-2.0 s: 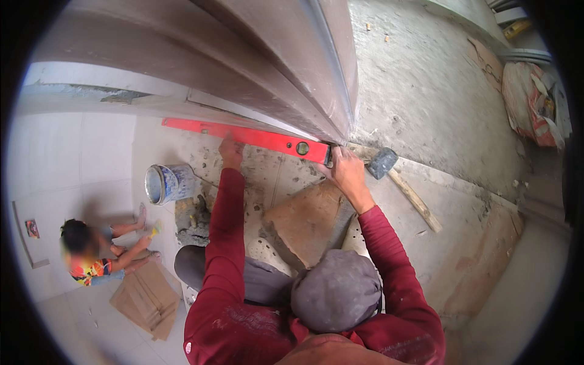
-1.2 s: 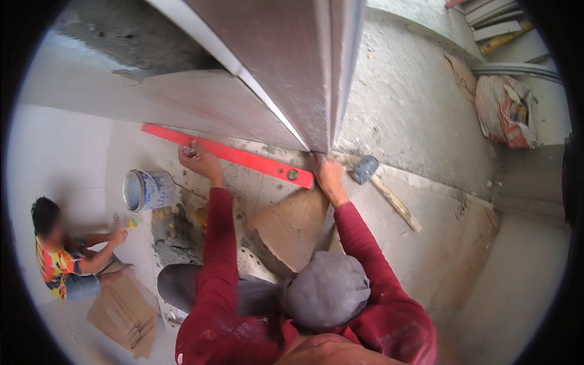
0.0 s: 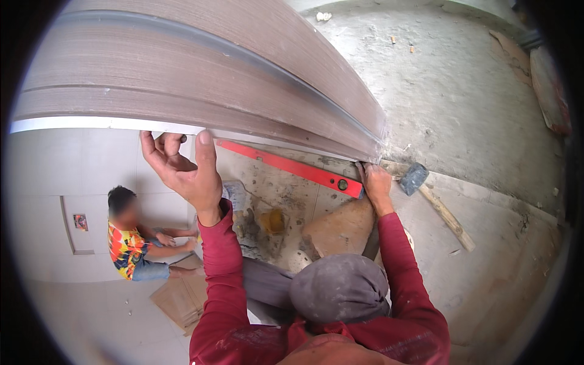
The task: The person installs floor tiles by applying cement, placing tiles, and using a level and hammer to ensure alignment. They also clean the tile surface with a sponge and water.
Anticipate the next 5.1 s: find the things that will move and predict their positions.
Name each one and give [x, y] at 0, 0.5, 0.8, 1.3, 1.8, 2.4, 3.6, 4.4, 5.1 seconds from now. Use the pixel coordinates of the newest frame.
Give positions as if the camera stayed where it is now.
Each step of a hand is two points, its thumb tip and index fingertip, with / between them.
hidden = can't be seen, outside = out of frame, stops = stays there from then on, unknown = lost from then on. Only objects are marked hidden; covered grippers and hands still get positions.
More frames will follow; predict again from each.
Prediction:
left hand: [203, 132]/[147, 127] [199, 102]/[158, 96] [190, 99]/[161, 91] [184, 113]/[149, 106] [180, 122]/[145, 114] [238, 128]/[146, 109] [253, 130]/[146, 112] [251, 133]/[151, 117] [214, 143]/[139, 146]

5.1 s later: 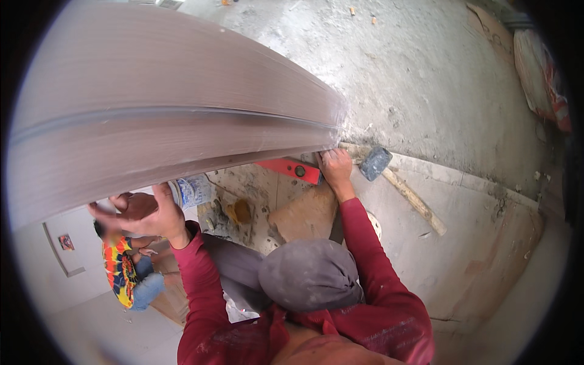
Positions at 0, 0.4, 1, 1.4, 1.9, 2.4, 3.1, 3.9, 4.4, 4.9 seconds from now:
yellow sponge: [240, 212] [240, 212] [240, 212] [240, 212] [240, 212] [240, 212] [249, 204] [223, 191] [209, 184] hidden
left hand: [152, 173]/[88, 201] [151, 161]/[86, 190] [186, 162]/[95, 187] [233, 156]/[151, 180] [177, 199]/[165, 192] [211, 170]/[213, 168] [203, 187]/[199, 185] [205, 202]/[203, 200] [193, 181]/[201, 174] [201, 181]/[201, 172]
right hand: [318, 154]/[323, 157] [321, 155]/[324, 159] [320, 154]/[325, 155] [322, 151]/[327, 153] [333, 165]/[331, 159] [304, 196]/[293, 191] [253, 209]/[241, 201] [229, 184]/[231, 181] [191, 184]/[197, 186] [194, 184]/[202, 182]

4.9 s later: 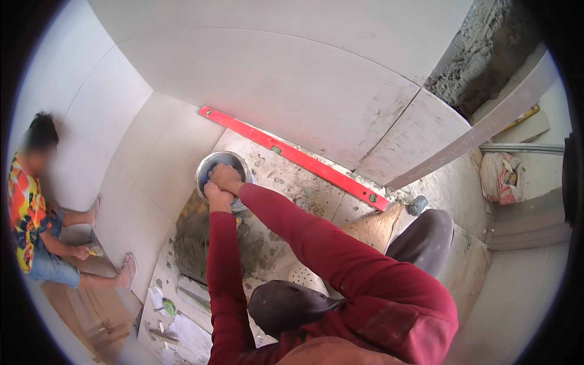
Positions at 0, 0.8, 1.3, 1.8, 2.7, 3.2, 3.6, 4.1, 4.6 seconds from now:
yellow sponge: hidden hidden [323, 154] [362, 157] [373, 154] [359, 168] [386, 171] [373, 199] [372, 181]
left hand: [212, 174]/[219, 163] [196, 171]/[206, 164] [233, 170]/[224, 163] [236, 173]/[232, 172] [233, 175]/[230, 173] [236, 176]/[234, 174] [238, 174]/[234, 171] [316, 200]/[313, 186] [335, 188]/[342, 177]
right hand: [209, 173]/[216, 175] [192, 179]/[199, 174] [337, 160]/[325, 145] [368, 167]/[358, 154] [373, 174]/[364, 162] [360, 181]/[355, 174] [378, 192]/[380, 190] [380, 198]/[367, 188] [371, 196]/[373, 177]

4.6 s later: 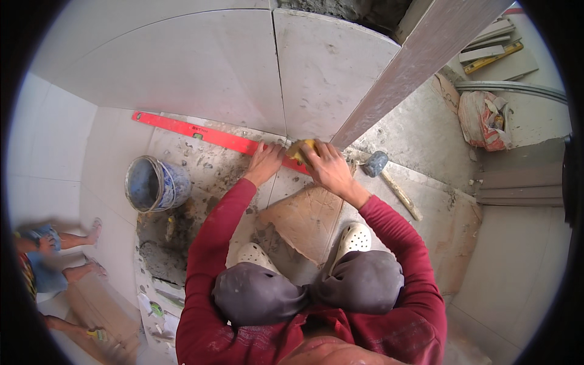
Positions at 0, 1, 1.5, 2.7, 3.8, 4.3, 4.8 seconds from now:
red spirit level: [217, 138] [222, 156] [224, 154] [249, 155] stops
yellow sponge: [302, 150] [294, 143] hidden [257, 228] [329, 191] [323, 167] hidden
left hand: [275, 163]/[280, 150] [264, 196]/[268, 171] [261, 169]/[262, 151] [295, 14]/outside [268, 138]/[259, 130] [332, 33]/[332, 20] [335, 15]/[324, 20]
right hand: [306, 167]/[301, 145] [272, 152]/[272, 142] [327, 173]/[327, 166] [266, 225]/[259, 217] [331, 187]/[325, 177] [319, 165]/[324, 158] [312, 163]/[313, 153]

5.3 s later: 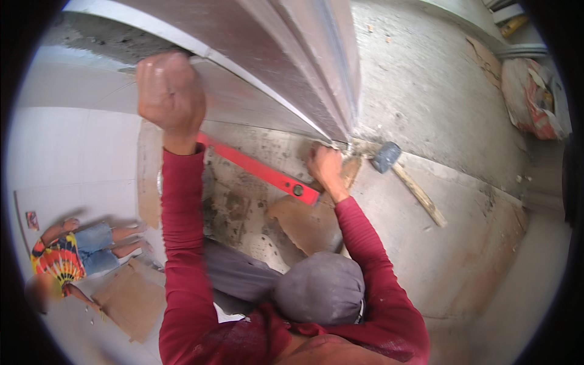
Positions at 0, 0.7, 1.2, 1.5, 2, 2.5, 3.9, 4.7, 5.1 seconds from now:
red spirit level: [243, 161] [243, 161] [236, 160] [229, 162] [216, 158] [237, 134] [236, 130] [220, 123] [226, 131]
yellow sponge: hidden [293, 206] [293, 206] [293, 206] [238, 213] hidden hidden hidden hidden
left hand: [178, 49]/[184, 59] [174, 54]/[180, 59] [191, 53]/[179, 52] [236, 157]/[225, 136] [235, 212]/[231, 201] [236, 136]/[246, 138] [228, 129]/[229, 129] [203, 119]/[204, 119] [200, 124]/[200, 122]
right hand: [313, 155]/[315, 147] [317, 150]/[320, 146] [294, 176]/[292, 175] [303, 180]/[301, 185] [289, 196]/[292, 170] [319, 159]/[329, 138] [327, 156]/[348, 146] [317, 155]/[331, 156] [315, 157]/[329, 157]

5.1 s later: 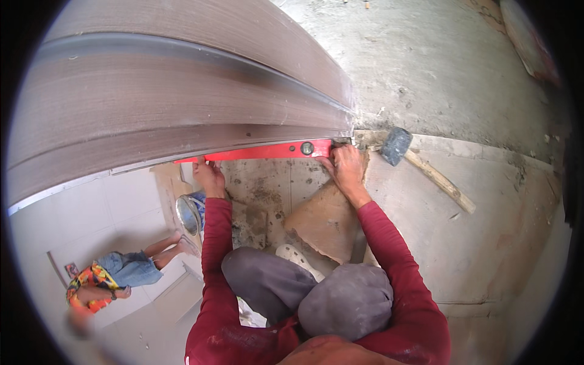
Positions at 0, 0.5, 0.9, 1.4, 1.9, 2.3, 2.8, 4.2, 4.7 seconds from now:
red spirit level: [224, 155] [238, 155] [242, 153] [255, 151] [254, 152] [245, 150] [243, 148] [231, 157] [243, 161]
left hand: [200, 154]/[200, 152] [211, 153]/[210, 149] [228, 148]/[230, 145] [232, 146]/[236, 142] [232, 146]/[236, 143] [235, 147]/[241, 145] [235, 144]/[239, 143] [203, 151]/[203, 149] [125, 126]/[127, 122]
right hand: [319, 159]/[333, 156] [321, 159]/[333, 152] [322, 158]/[334, 154] [321, 159]/[333, 153] [321, 160]/[333, 151] [329, 164]/[339, 158] [326, 158]/[336, 150] [319, 172]/[326, 162] [320, 151]/[324, 149]

